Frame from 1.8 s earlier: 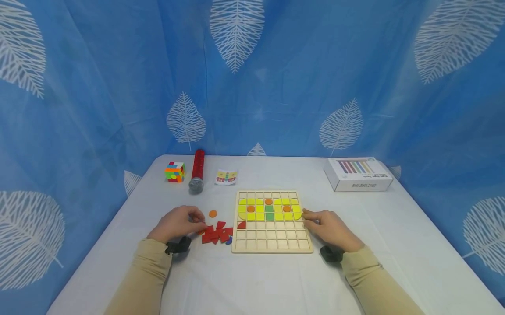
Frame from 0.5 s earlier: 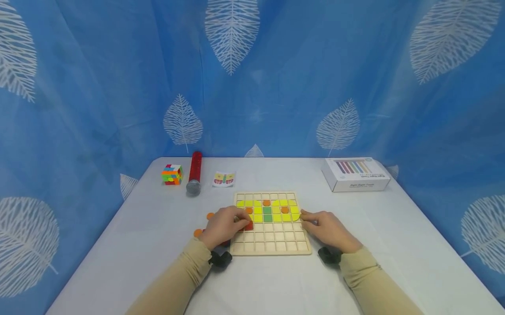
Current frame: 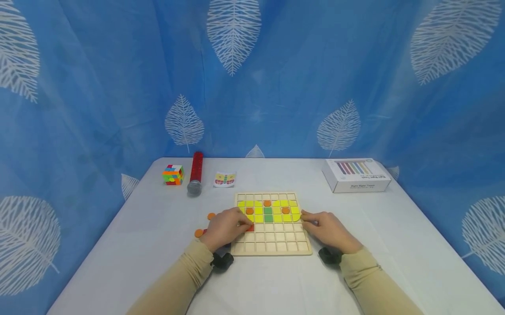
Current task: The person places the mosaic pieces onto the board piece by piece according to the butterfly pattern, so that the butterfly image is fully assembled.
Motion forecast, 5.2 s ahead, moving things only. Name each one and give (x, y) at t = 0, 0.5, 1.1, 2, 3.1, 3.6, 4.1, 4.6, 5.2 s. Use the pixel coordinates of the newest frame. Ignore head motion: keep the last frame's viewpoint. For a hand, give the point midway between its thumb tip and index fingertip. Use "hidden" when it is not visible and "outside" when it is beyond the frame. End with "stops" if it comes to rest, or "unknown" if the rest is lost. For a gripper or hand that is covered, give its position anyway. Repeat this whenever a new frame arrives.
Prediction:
red square tile: hidden hidden (208, 232) (218, 216) (260, 227) stops
left hand: (253, 229) (231, 215) (209, 235) (220, 217) (262, 227) (262, 230) (241, 229) (226, 238) (225, 243)

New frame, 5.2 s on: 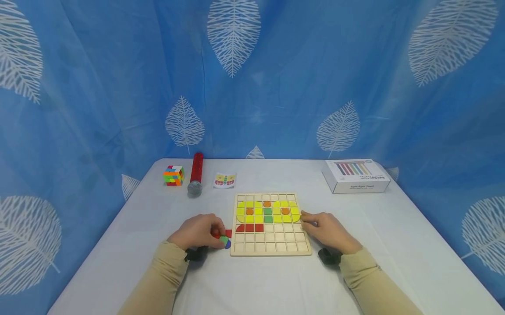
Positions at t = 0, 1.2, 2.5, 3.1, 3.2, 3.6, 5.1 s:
green square tile: (224, 240) (227, 226) (269, 226) stops
left hand: (225, 243) (229, 227) (270, 225) (272, 229) (272, 230) (250, 215) (225, 224)

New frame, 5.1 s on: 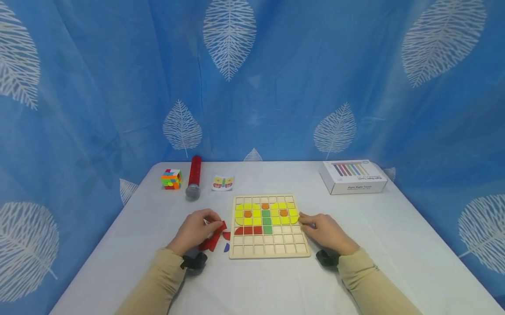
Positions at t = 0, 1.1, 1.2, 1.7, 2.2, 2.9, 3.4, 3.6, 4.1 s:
red square tile: (222, 226) (278, 227) stops
left hand: (223, 227) (279, 227) (279, 228) (276, 229) (210, 218) (207, 227) (205, 231) (205, 231) (205, 246)

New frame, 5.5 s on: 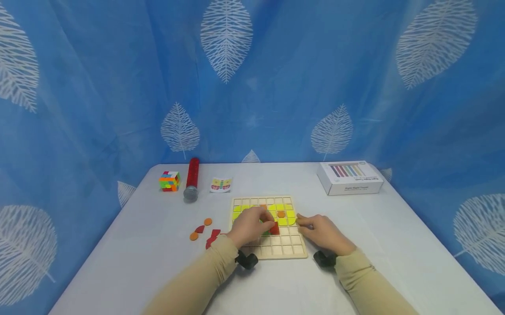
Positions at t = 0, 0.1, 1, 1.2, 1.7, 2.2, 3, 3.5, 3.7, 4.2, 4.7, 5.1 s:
red square tile: (274, 226) (281, 226) (285, 230) stops
red quarter-circle tile: (224, 236) (224, 236) (224, 236) (224, 236) (224, 236) (223, 237) (251, 225) (292, 229) stops
left hand: (275, 226) (281, 226) (272, 226) (239, 222) (226, 239) (225, 241) (252, 228) (294, 233) (297, 233) (296, 237) (290, 244) (274, 231)

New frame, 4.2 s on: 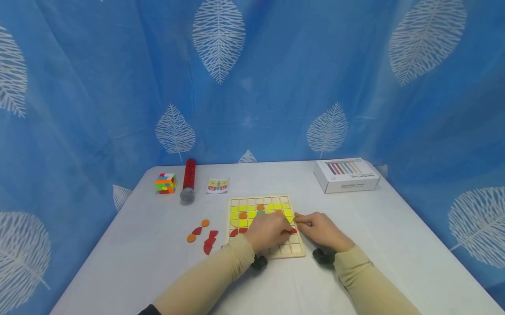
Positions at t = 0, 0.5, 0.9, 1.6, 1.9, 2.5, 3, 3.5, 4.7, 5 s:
red quarter-circle tile: (197, 231) (197, 231) (197, 231) (197, 231) (197, 228) (226, 237) (234, 241) stops
left hand: (293, 236) (287, 243) (270, 230) (198, 229) (200, 234) (227, 234) (234, 241) (235, 243) (205, 222) (211, 224)

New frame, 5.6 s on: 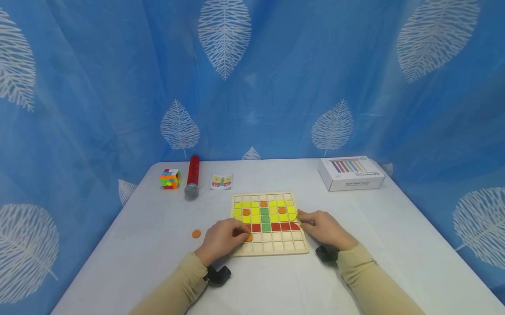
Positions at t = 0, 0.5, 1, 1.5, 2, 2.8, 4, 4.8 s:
red quarter-circle tile: (218, 229) (218, 229) (218, 229) (220, 228) (226, 225) (256, 237) stops
left hand: (251, 238) (251, 238) (216, 224) (222, 230) (230, 227) (258, 239) (261, 249) (223, 231)

